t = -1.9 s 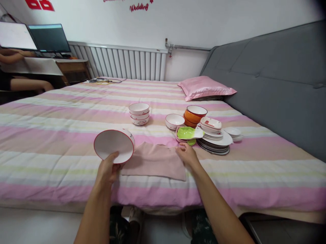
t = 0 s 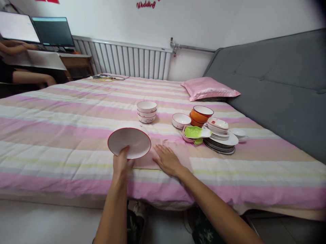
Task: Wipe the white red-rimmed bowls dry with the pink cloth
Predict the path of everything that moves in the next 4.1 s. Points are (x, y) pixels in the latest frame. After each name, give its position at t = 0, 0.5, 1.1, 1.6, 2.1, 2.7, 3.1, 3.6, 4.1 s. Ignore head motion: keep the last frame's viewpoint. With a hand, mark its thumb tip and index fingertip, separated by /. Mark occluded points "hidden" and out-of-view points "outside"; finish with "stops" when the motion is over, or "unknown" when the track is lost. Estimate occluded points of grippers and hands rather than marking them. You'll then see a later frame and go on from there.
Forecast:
white red-rimmed floral bowl: (129, 143) (154, 140) (159, 146) (159, 147) (156, 148) (157, 148) (156, 148) stops
pink cloth: (163, 153) (163, 159) (163, 159) (178, 154) (170, 150) (167, 140) (166, 139) (163, 161) (163, 161)
left hand: (130, 147)/(125, 142) (142, 144)/(144, 143) (147, 146)/(149, 140) (146, 146)/(147, 139) (147, 147)/(145, 141) (147, 148)/(146, 141) (145, 148)/(145, 141) (144, 148)/(144, 141) (143, 148)/(144, 142)
right hand: (153, 157)/(154, 146) (170, 149)/(167, 142) (186, 148)/(190, 146) (182, 145)/(182, 135) (174, 144)/(175, 136) (169, 148)/(167, 141) stops

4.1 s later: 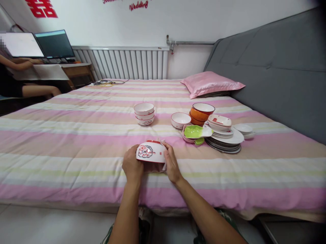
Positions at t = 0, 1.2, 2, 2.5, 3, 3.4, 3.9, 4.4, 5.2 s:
pink cloth: (161, 166) (159, 166) (157, 165) (157, 165) (165, 158) (172, 156) (165, 156) (164, 159) (166, 164)
left hand: (139, 153)/(141, 146) (139, 153)/(141, 147) (144, 152)/(138, 146) (153, 146)/(153, 144) (141, 148)/(142, 143) (146, 157)/(149, 151) (149, 153)/(151, 148) (148, 153)/(150, 148) (147, 152)/(148, 147)
right hand: (166, 151)/(163, 143) (158, 160)/(161, 143) (164, 154)/(164, 143) (161, 157)/(165, 142) (162, 165)/(161, 145) (177, 151)/(166, 147) (161, 164)/(163, 142) (161, 160)/(160, 144) (168, 154)/(160, 148)

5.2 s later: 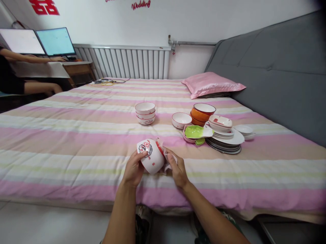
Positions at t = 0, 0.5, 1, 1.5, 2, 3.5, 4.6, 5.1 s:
white red-rimmed floral bowl: (151, 156) (152, 153) (154, 151) (154, 153) (154, 153) (157, 159) (155, 162) (156, 157)
pink cloth: (167, 163) (166, 164) (166, 164) (166, 164) (171, 155) (162, 147) (161, 158) (157, 166)
left hand: (149, 150)/(149, 146) (147, 143)/(151, 144) (159, 153)/(156, 146) (156, 158)/(156, 148) (156, 157)/(156, 147) (167, 164)/(166, 162) (153, 173)/(155, 172) (150, 149)/(152, 161)
right hand: (169, 153)/(161, 147) (167, 155)/(161, 146) (167, 155)/(162, 144) (167, 154)/(163, 142) (179, 147)/(169, 142) (159, 175)/(155, 149) (162, 156)/(153, 147) (159, 154)/(154, 143)

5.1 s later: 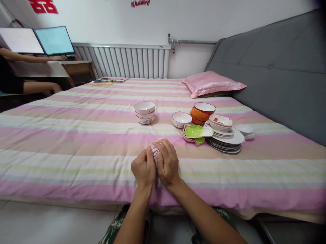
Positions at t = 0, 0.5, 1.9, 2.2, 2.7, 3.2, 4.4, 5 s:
white red-rimmed floral bowl: (155, 157) (152, 159) (149, 157) (150, 158) (151, 158) (149, 156) (155, 156) (154, 155)
pink cloth: (156, 166) (153, 175) (158, 166) (158, 164) (157, 165) (157, 163) (162, 165) (163, 168)
left hand: (149, 148)/(151, 161) (145, 147)/(143, 161) (139, 144)/(139, 154) (141, 148)/(143, 148) (146, 147)/(148, 150) (141, 145)/(144, 148) (145, 145)/(144, 153) (140, 144)/(143, 151)
right hand: (159, 154)/(153, 143) (156, 150)/(149, 143) (162, 147)/(156, 141) (163, 148)/(157, 140) (161, 148)/(155, 141) (162, 147)/(156, 140) (160, 149)/(161, 138) (165, 149)/(163, 139)

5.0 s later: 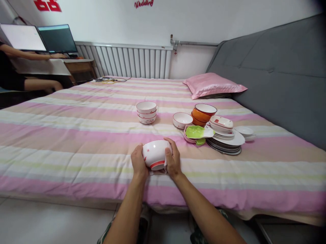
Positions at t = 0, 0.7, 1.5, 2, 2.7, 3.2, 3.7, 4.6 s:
pink cloth: (164, 167) (162, 167) (167, 166) (167, 165) (168, 158) (167, 156) stops
left hand: (142, 143)/(144, 150) (149, 144)/(147, 152) (145, 145)/(148, 148) (144, 145)/(146, 150) (148, 146)/(147, 144) (148, 146)/(147, 144) stops
right hand: (167, 148)/(165, 139) (163, 153)/(162, 140) (168, 147)/(166, 138) (171, 146)/(167, 139) (171, 151)/(166, 134) (162, 161)/(164, 136) (160, 160)/(163, 136) (161, 156)/(171, 145)

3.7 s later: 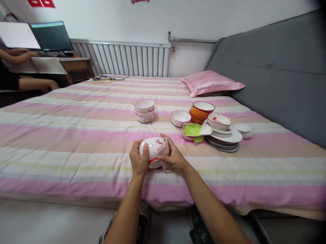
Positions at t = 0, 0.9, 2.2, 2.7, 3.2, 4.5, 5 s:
white red-rimmed floral bowl: (154, 152) (153, 152) (159, 156) (159, 156) (160, 156) (156, 152) (154, 153)
pink cloth: (165, 154) (165, 153) (165, 142) stops
left hand: (145, 144)/(145, 143) (143, 145)/(143, 145) (155, 152)/(153, 150) (154, 151)/(152, 150) (156, 152)/(154, 150) (150, 147)/(148, 147) (147, 146)/(146, 146)
right hand: (158, 158)/(161, 135) (159, 155)/(168, 144) (172, 151)/(165, 147) (170, 153)/(165, 151) (173, 148)/(168, 146) (164, 158)/(157, 152) (167, 158)/(161, 156)

